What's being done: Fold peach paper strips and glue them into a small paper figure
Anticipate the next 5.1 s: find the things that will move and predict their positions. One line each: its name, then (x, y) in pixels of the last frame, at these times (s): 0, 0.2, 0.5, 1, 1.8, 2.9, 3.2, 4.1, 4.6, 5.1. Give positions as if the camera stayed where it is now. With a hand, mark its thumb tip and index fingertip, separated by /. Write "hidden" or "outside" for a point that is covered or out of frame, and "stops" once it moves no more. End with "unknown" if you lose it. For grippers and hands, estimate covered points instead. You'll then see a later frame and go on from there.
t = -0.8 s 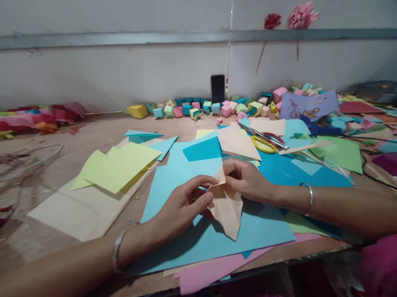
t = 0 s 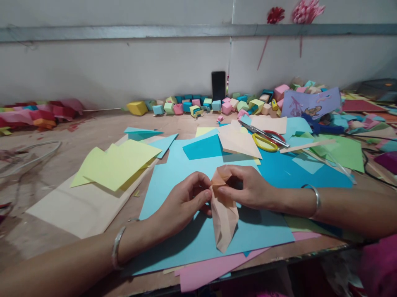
folded peach paper: (224, 211) (227, 219) (231, 222) (234, 218) (234, 222) (205, 208) (206, 213) (224, 232) (226, 233) (227, 232)
left hand: (216, 191)/(212, 189) (217, 192)/(212, 190) (218, 197)/(216, 200) (220, 199)/(221, 200) (220, 199)/(222, 202) (206, 182)/(210, 184) (208, 184)/(213, 190) (217, 197)/(217, 202) (206, 202)/(213, 204) (209, 200)/(214, 205)
right hand: (220, 189)/(225, 189) (224, 191)/(223, 194) (228, 197)/(220, 198) (225, 193)/(224, 196) (234, 198)/(232, 198) (222, 185)/(220, 187) (221, 188)/(220, 192) (231, 199)/(225, 199) (229, 199)/(224, 201) (230, 199)/(224, 204)

